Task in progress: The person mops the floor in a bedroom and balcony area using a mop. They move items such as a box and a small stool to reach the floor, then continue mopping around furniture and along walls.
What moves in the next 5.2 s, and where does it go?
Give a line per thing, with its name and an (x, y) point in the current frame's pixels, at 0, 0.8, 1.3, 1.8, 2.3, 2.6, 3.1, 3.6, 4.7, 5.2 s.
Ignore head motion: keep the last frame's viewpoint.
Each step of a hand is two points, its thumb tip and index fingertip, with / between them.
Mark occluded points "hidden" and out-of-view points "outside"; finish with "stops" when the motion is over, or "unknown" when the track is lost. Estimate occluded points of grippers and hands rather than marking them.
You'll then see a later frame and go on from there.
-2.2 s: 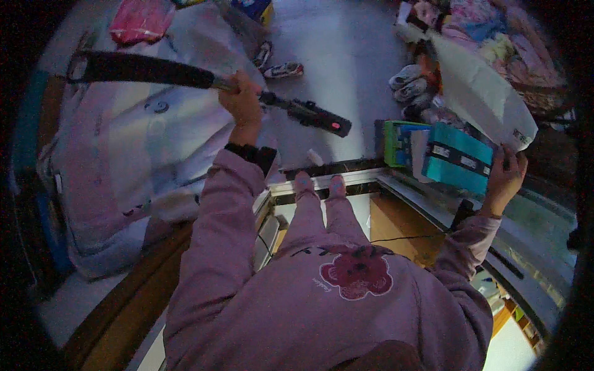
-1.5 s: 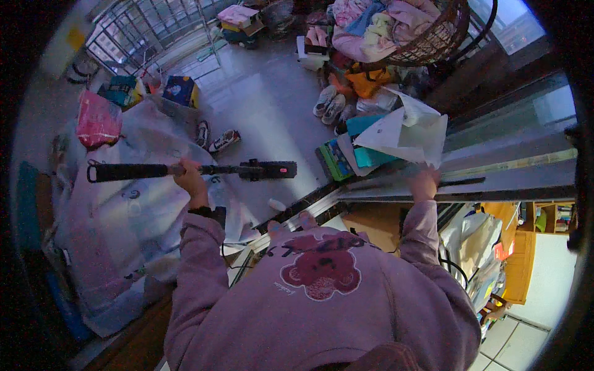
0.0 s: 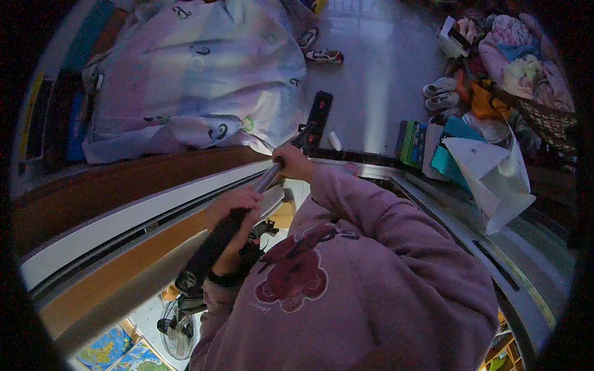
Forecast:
black flat mop with pink accents: (283, 160) (295, 176) (271, 178) (309, 177) (272, 238) (241, 304) (270, 323) (280, 355) (238, 357) (217, 348)
left hand: (255, 207)/(253, 200) (243, 220)/(245, 211) (253, 233)/(251, 221) (259, 237)/(253, 222) (239, 310)/(233, 304) (215, 352)/(207, 343) (245, 366)/(239, 362) outside outside outside
right hand: (273, 173)/(271, 161) (298, 180)/(296, 173) (273, 179)/(272, 172) (321, 175)/(321, 169) (297, 216)/(288, 206) (262, 280)/(262, 270) (292, 293)/(289, 282) (300, 325)/(296, 320) (254, 333)/(253, 327) (235, 324)/(235, 321)

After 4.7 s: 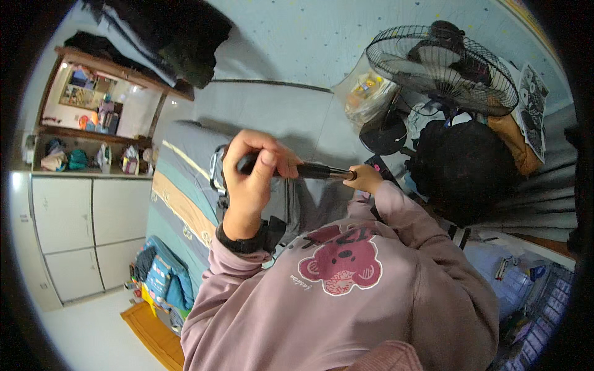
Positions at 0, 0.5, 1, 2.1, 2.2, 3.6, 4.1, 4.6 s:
black flat mop with pink accents: (342, 173) (359, 116) (283, 87) (173, 109) (174, 107) (144, 111) (144, 87) (165, 59)
brown wooden door: (130, 74) (130, 74) (130, 74) (130, 74) (130, 74) (130, 74) (130, 74) (110, 71)
left hand: (269, 149)/(273, 150) (305, 17)/(313, 39) (204, 28)/(215, 45) (126, 97)/(132, 108) (126, 96)/(132, 106) (114, 108)/(117, 114) (119, 79)/(121, 83) (124, 70)/(120, 66)
right hand: (345, 183)/(352, 179) (359, 144)/(362, 144) (309, 124)/(311, 123) (201, 132)/(201, 130) (202, 129)/(201, 127) (169, 120)/(169, 117) (164, 95)/(162, 93) (162, 68)/(163, 67)

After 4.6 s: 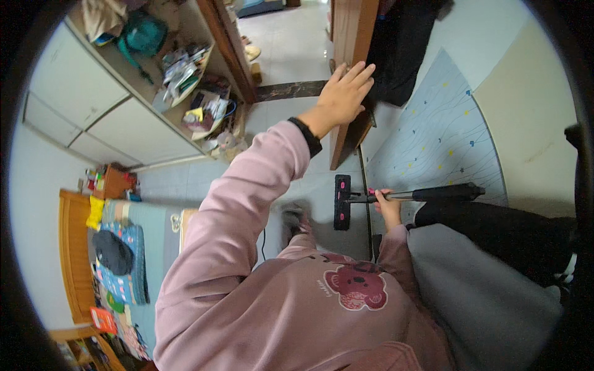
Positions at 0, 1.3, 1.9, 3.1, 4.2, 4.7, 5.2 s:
black flat mop with pink accents: (394, 196) (390, 150) (343, 132) (327, 74) (325, 85) (332, 74) (319, 88)
brown wooden door: (351, 65) (275, 62) (316, 60) stops
small folded wooden stool: (360, 128) (360, 128) (360, 128) (361, 116) (370, 194) (373, 167) (369, 93)
left hand: (362, 106)/(372, 81) (266, 40)/(267, 24) (238, 73)/(238, 64) (293, 84)/(289, 85) (286, 76)/(277, 81) (296, 76)/(292, 77) (296, 82)/(297, 75)
right hand: (376, 191)/(378, 193) (371, 148)/(374, 153) (328, 125)/(333, 125) (360, 125)/(364, 123) (375, 223)/(383, 224) (368, 185)/(381, 182) (311, 104)/(317, 104)

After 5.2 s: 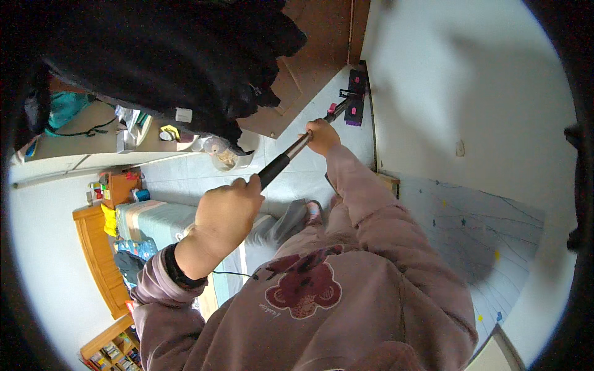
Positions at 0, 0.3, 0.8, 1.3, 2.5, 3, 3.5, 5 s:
black flat mop with pink accents: (304, 139) (293, 171) (289, 156) (305, 147) (294, 143) (254, 195) (287, 147) (299, 119)
left hand: (250, 202)/(252, 178) (214, 234)/(222, 210) (226, 225)/(233, 201) (251, 210)/(257, 188) (235, 211)/(232, 195) (200, 272)/(196, 251) (232, 215)/(236, 195) (243, 167)/(247, 153)
right hand: (301, 137)/(309, 134) (291, 160)/(301, 161) (291, 147)/(296, 147) (310, 137)/(310, 137) (296, 141)/(293, 139) (258, 191)/(261, 189) (287, 144)/(293, 143) (296, 116)/(306, 116)

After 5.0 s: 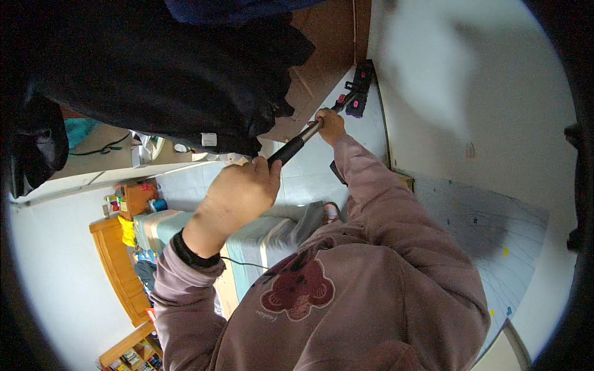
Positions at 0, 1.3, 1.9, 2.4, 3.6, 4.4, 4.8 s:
black flat mop with pink accents: (314, 128) (305, 190) (323, 209) (316, 168) (308, 175) (309, 171) (316, 208)
small folded wooden stool: (404, 182) (404, 182) (404, 182) (397, 192) (381, 95) (385, 101) (385, 101)
left hand: (266, 183)/(268, 169) (238, 265)/(247, 254) (161, 227)/(165, 219) (223, 194)/(233, 197) (221, 233)/(225, 242) (235, 217)/(239, 218) (260, 241)/(256, 239)
right hand: (310, 123)/(319, 122) (307, 170)/(308, 165) (379, 192)/(387, 184) (398, 216)/(404, 213) (385, 102)/(393, 99) (352, 165)/(348, 147) (327, 192)/(333, 178)

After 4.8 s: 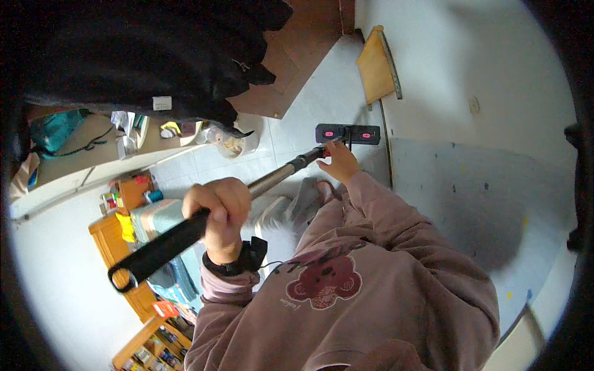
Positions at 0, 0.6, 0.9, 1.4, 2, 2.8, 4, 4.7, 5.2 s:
black flat mop with pink accents: (290, 168) (275, 218) (256, 244) (295, 222) (231, 235) (251, 187) (194, 265) (184, 269) (184, 265)
brown wooden door: (292, 51) (292, 51) (292, 51) (292, 51) (292, 51) (292, 51) (186, 116) (313, 17) (398, 13)
left hand: (218, 213)/(219, 213) (227, 292)/(218, 287) (190, 325)/(184, 308) (243, 272)/(235, 265) (188, 315)/(186, 303) (207, 229)/(207, 233) (189, 287)/(193, 292) (173, 277)/(173, 283) (168, 262)/(168, 270)
right hand: (318, 163)/(324, 147) (292, 192)/(294, 188) (286, 216)/(288, 208) (322, 208)/(325, 200) (260, 208)/(259, 204) (281, 158)/(281, 157) (180, 97)/(169, 94) (310, 140)/(300, 125) (420, 145)/(414, 133)

